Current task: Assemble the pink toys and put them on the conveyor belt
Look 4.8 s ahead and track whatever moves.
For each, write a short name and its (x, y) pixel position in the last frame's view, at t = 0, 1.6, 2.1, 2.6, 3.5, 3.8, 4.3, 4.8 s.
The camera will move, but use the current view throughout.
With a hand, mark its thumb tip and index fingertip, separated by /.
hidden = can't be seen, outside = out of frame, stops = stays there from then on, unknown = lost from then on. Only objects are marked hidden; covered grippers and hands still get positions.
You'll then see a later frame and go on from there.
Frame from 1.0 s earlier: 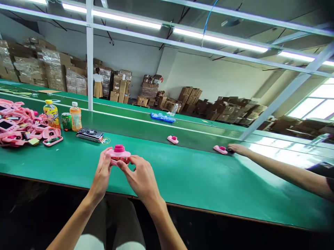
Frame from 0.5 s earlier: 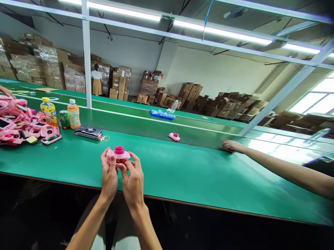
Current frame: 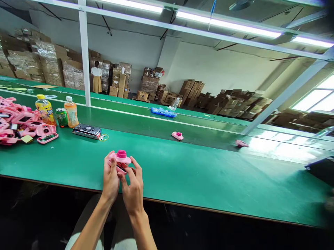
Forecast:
pink toy camera: (120, 160) hidden hidden (168, 133) stops

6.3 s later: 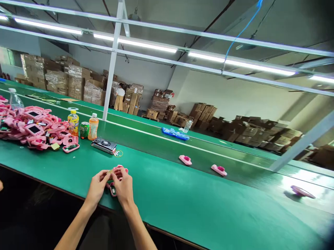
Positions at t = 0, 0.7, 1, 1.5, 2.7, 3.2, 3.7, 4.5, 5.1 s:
pink toy camera: (116, 180) (118, 189) (118, 190) (117, 190) (118, 183) (120, 179) (118, 178) (107, 177) (114, 176)
left hand: (113, 172)/(113, 173) (116, 176)/(118, 176) (115, 175)/(117, 176) (116, 174)/(113, 182) (117, 178)/(119, 176) (115, 182)/(115, 174) (116, 187)/(117, 181) (116, 188)/(118, 175) (115, 183)/(119, 186)
right hand: (114, 171)/(111, 171) (115, 174)/(113, 176) (112, 175)/(111, 174) (111, 175)/(110, 176) (115, 181)/(112, 184) unknown

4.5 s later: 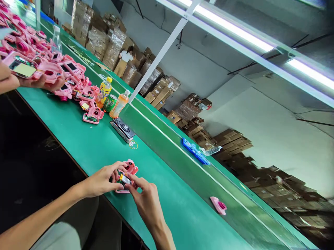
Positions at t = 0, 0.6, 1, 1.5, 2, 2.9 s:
pink toy camera: (125, 178) (127, 178) (126, 178) (127, 180) (125, 182) (143, 203)
left hand: (123, 186)/(129, 171) (122, 177)/(125, 182) (125, 190)/(127, 182) (123, 192)/(125, 181) (120, 192)/(123, 178) (139, 181)/(142, 177)
right hand: (127, 185)/(122, 173) (133, 188)/(124, 190) (128, 193)/(123, 190) (133, 194)/(130, 189) (119, 162)/(129, 165) (157, 205)/(143, 182)

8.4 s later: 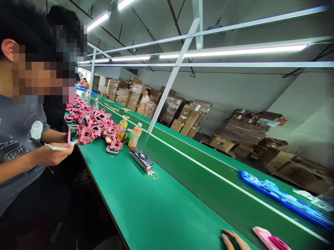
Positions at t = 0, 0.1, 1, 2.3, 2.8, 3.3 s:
pink toy camera: (78, 135) (78, 135) (78, 135) (157, 225) (141, 236) (144, 223)
left hand: (76, 144)/(79, 146) (82, 155)/(82, 156) (92, 186)/(100, 181) (132, 204)/(130, 199) (141, 203)/(145, 201) (138, 202)/(144, 196)

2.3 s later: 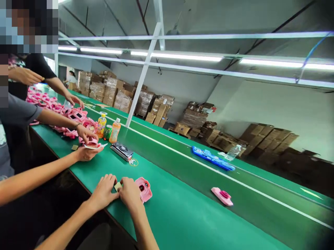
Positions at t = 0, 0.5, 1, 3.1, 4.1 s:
pink toy camera: (140, 190) (130, 197) (131, 190) (127, 149) (136, 188)
left hand: (119, 188)/(117, 185) (127, 185)/(130, 182) (124, 185)/(129, 179) (129, 203)/(135, 186) (127, 196)/(126, 199)
right hand: (121, 185)/(120, 183) (128, 180)/(124, 181) (125, 179)/(123, 180) unknown

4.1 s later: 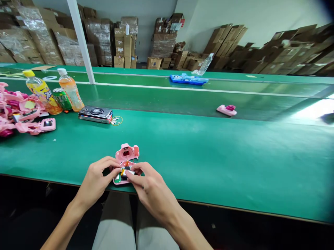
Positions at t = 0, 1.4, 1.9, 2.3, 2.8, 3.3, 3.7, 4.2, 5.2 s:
pink toy camera: (125, 167) (127, 169) (104, 167) (102, 165) (116, 178) (107, 177) (100, 172) (109, 155) (111, 157)
left hand: (122, 167)/(123, 170) (122, 180)/(131, 171) (78, 172)/(87, 156) (79, 168)/(84, 147) (89, 172)/(110, 154) (77, 170)/(100, 154) (113, 176)/(93, 148) (109, 152)/(97, 142) (79, 152)/(105, 137)
right hand: (131, 178)/(120, 177) (105, 155)/(124, 152) (115, 156)/(112, 152) (96, 152)/(104, 153) (90, 149)/(113, 162) (96, 146)/(127, 157) (101, 130)/(137, 152) (117, 122)/(144, 149) (109, 163)/(112, 145)

